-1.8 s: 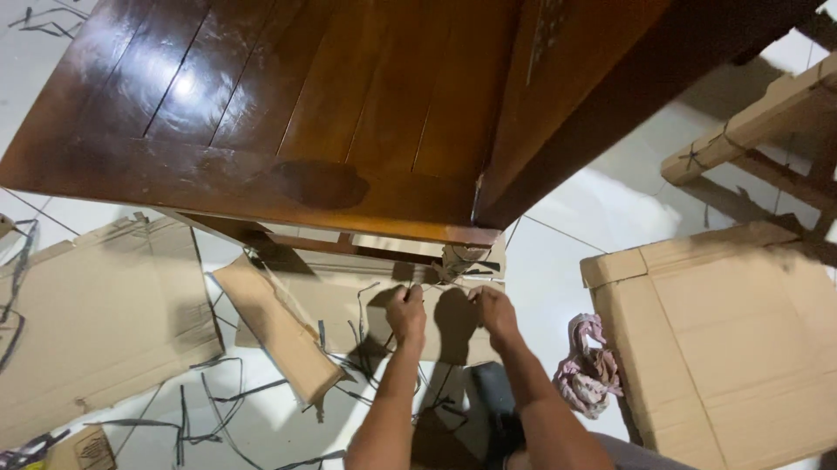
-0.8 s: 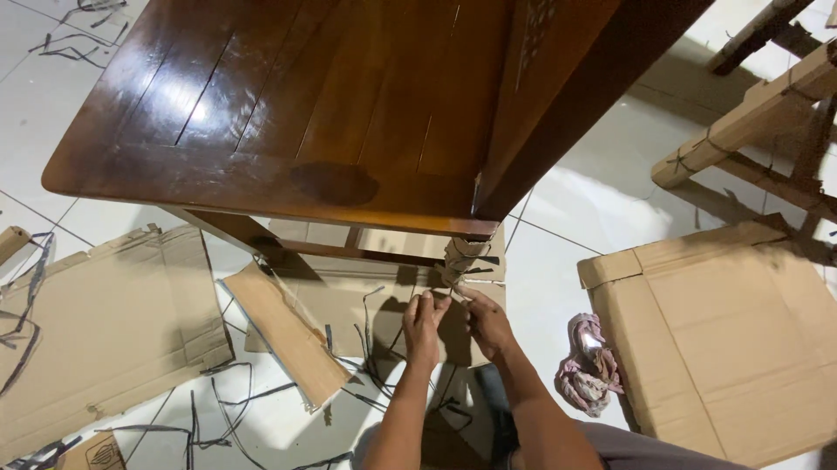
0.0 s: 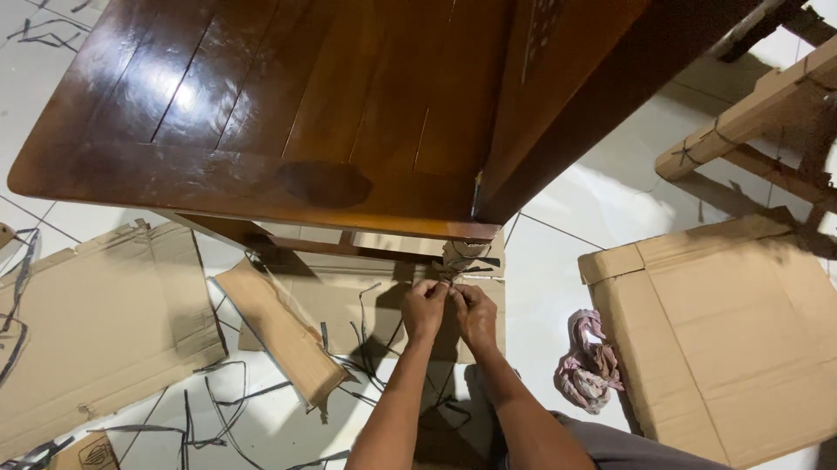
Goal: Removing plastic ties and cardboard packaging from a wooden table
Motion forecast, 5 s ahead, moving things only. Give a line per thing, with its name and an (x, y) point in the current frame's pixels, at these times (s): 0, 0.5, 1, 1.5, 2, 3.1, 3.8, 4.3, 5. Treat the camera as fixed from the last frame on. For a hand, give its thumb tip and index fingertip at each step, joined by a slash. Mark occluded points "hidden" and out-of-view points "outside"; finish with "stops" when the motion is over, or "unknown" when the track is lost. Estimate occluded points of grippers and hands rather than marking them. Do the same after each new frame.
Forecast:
left hand: (445, 286)/(444, 287) (445, 289)/(447, 288) (446, 287)/(448, 289) (447, 289)/(448, 282) (437, 277)/(419, 277) (433, 267)/(430, 263) (436, 352)/(441, 352) (359, 391)/(361, 384) (368, 387)/(367, 382)
right hand: (451, 291)/(451, 289) (457, 290)/(456, 287) (456, 291)/(456, 286) (452, 290)/(448, 288) (472, 287)/(469, 287) (483, 316)/(468, 310) (488, 335)/(489, 331) (430, 371)/(431, 362) (382, 394)/(383, 384)

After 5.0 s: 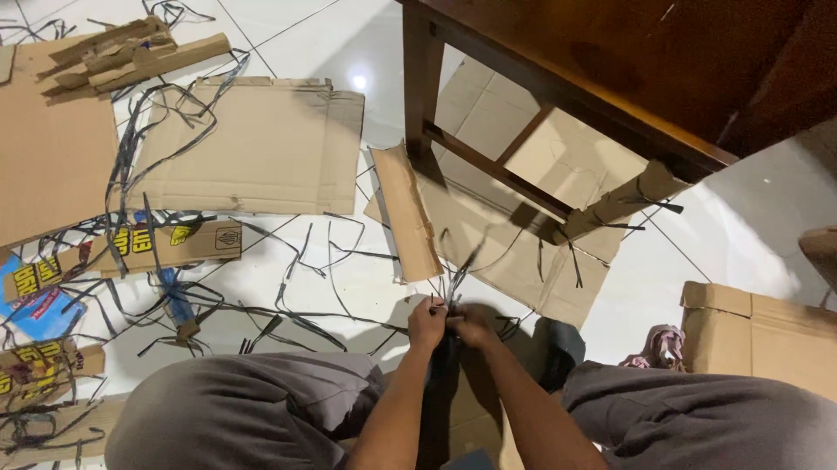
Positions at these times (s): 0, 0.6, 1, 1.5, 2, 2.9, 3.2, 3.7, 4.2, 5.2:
long black plastic tie: hidden hidden hidden hidden hidden (301, 303) (301, 303) (300, 310) (347, 269) (355, 254)
left hand: (443, 305)/(441, 302) (402, 270)/(402, 274) (382, 283)/(353, 287) (412, 287)/(409, 281) (403, 288)/(400, 288) (378, 305)/(360, 299) (377, 303)/(370, 300) (347, 315)/(332, 311) (372, 285)/(368, 273) (342, 294)/(335, 287)
right hand: (446, 321)/(446, 315) (421, 290)/(422, 286) (481, 273)/(478, 266) (444, 279)/(438, 270) (440, 312)/(433, 299) (446, 273)/(442, 260) (441, 283)/(435, 277) (416, 297)/(410, 292) (382, 294)/(378, 295) (401, 275)/(408, 261)

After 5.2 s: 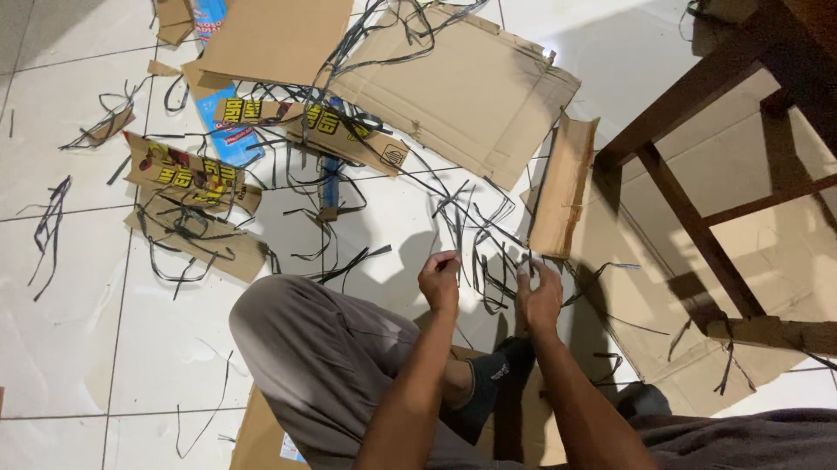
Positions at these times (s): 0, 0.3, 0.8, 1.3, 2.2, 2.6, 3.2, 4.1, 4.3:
long black plastic tie: (490, 232) (483, 252) (491, 238) (498, 245) (502, 256) (507, 261) stops
left hand: (457, 261)/(455, 252) (481, 258)/(472, 254) (465, 240)/(461, 236) (491, 245)/(486, 246) (497, 248)/(499, 251) (503, 259)/(499, 257) (502, 260)/(497, 262) stops
right hand: (521, 273)/(532, 264) (489, 261)/(485, 260) (521, 256)/(514, 257) (517, 257)/(511, 255) (510, 269)/(506, 271) stops

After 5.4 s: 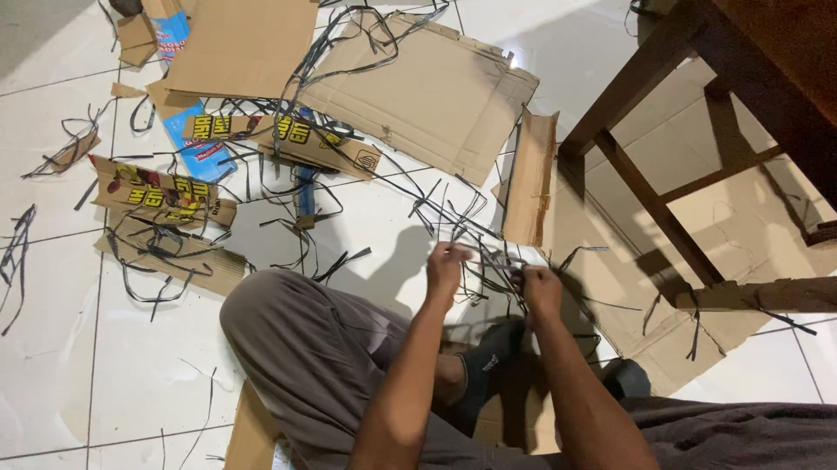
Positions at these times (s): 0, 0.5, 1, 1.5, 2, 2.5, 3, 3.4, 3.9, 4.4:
long black plastic tie: (494, 262) (506, 261) (525, 256) (485, 256) (475, 257) (470, 262) (500, 261) (484, 252) (481, 256) (476, 254)
left hand: (462, 247)/(466, 250) (385, 246)/(387, 246) (414, 251)/(382, 255) (485, 250)/(485, 248) (455, 234)/(457, 234) (425, 228)/(426, 227) (440, 233)/(440, 229) (479, 247)/(474, 243) (471, 248)/(468, 246) (423, 229)/(417, 228)
right hand: (522, 267)/(517, 274) (582, 260)/(574, 254) (536, 241)/(536, 250) (483, 266)/(482, 266) (483, 266)/(481, 270) (496, 274)/(499, 283) (565, 273)/(561, 274) (488, 257)/(488, 263) (492, 268)/(491, 264) (492, 260)/(488, 265)

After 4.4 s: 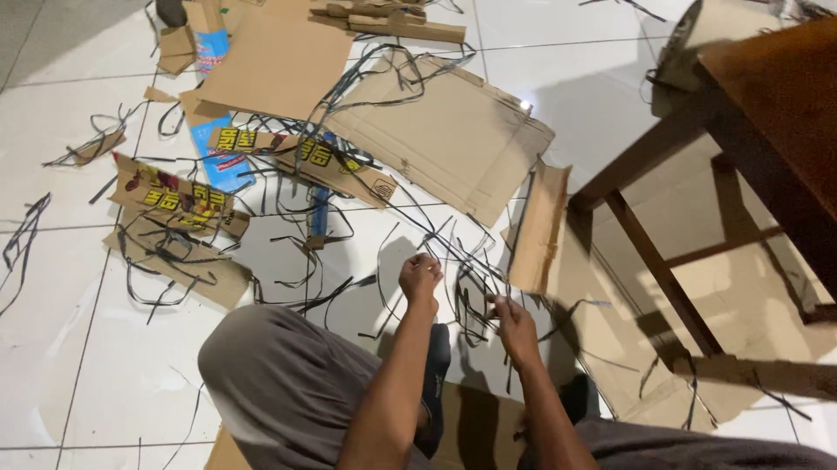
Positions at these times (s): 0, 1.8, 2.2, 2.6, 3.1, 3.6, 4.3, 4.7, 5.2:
cardboard strip with yellow lettering: (337, 168) (322, 148) (324, 149) (321, 142) (337, 147) (509, 258) (705, 296) (697, 283) (711, 254)
long black plastic tie: (481, 290) (521, 321) (522, 321) (525, 319) (519, 316) (571, 328) (691, 393) (711, 373) (718, 369)
left hand: (430, 257)/(424, 255) (359, 181)/(330, 199) (345, 188)/(337, 198) (342, 189)/(313, 198) (360, 199)/(356, 197) (528, 311)/(519, 304) (647, 273)/(595, 266) (650, 262)/(605, 270) (632, 237)/(622, 244)
right hand: (497, 299)/(492, 303) (521, 341)/(534, 327) (523, 341)/(535, 328) (523, 335)/(537, 322) (525, 326)/(528, 321) (578, 314)/(577, 315) (701, 375)/(708, 370) (708, 366)/(722, 365) (714, 370)/(723, 365)

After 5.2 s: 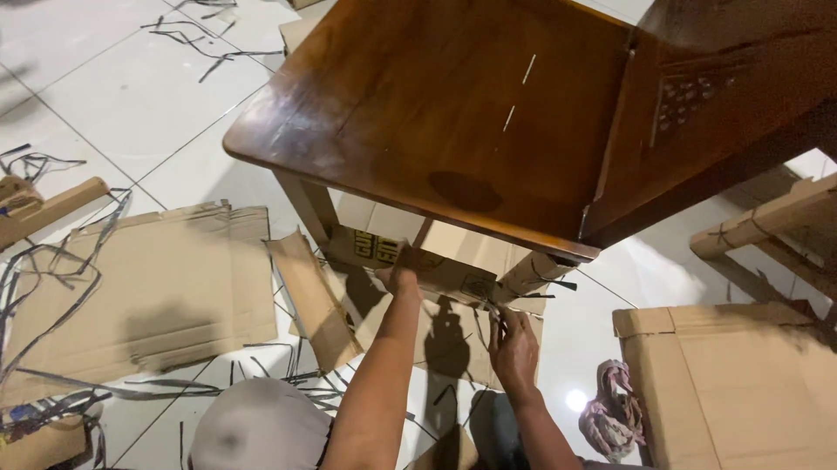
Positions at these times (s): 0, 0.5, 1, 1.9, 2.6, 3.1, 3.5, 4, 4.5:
cardboard strip with yellow lettering: (412, 264) (415, 262) (423, 268) (421, 285) (424, 292) (442, 289) stops
long black plastic tie: (497, 316) (505, 329) (514, 329) (526, 318) (514, 322) (539, 317) (539, 308) (543, 315) (549, 322)
left hand: (382, 255)/(385, 259) (393, 238)/(395, 255) (398, 250)/(406, 261) (423, 270)/(407, 299) (429, 309)/(432, 292) (421, 303)/(421, 284) (401, 286)/(414, 275) (423, 302)/(423, 284) (462, 312)/(471, 295)
right hand: (495, 320)/(498, 310) (507, 340)/(510, 329) (514, 338)/(516, 327) (481, 310)/(478, 297) (476, 312)/(463, 295) (487, 303)/(483, 290) (467, 298)/(463, 292) (486, 304)/(482, 300) (497, 300)/(497, 303)

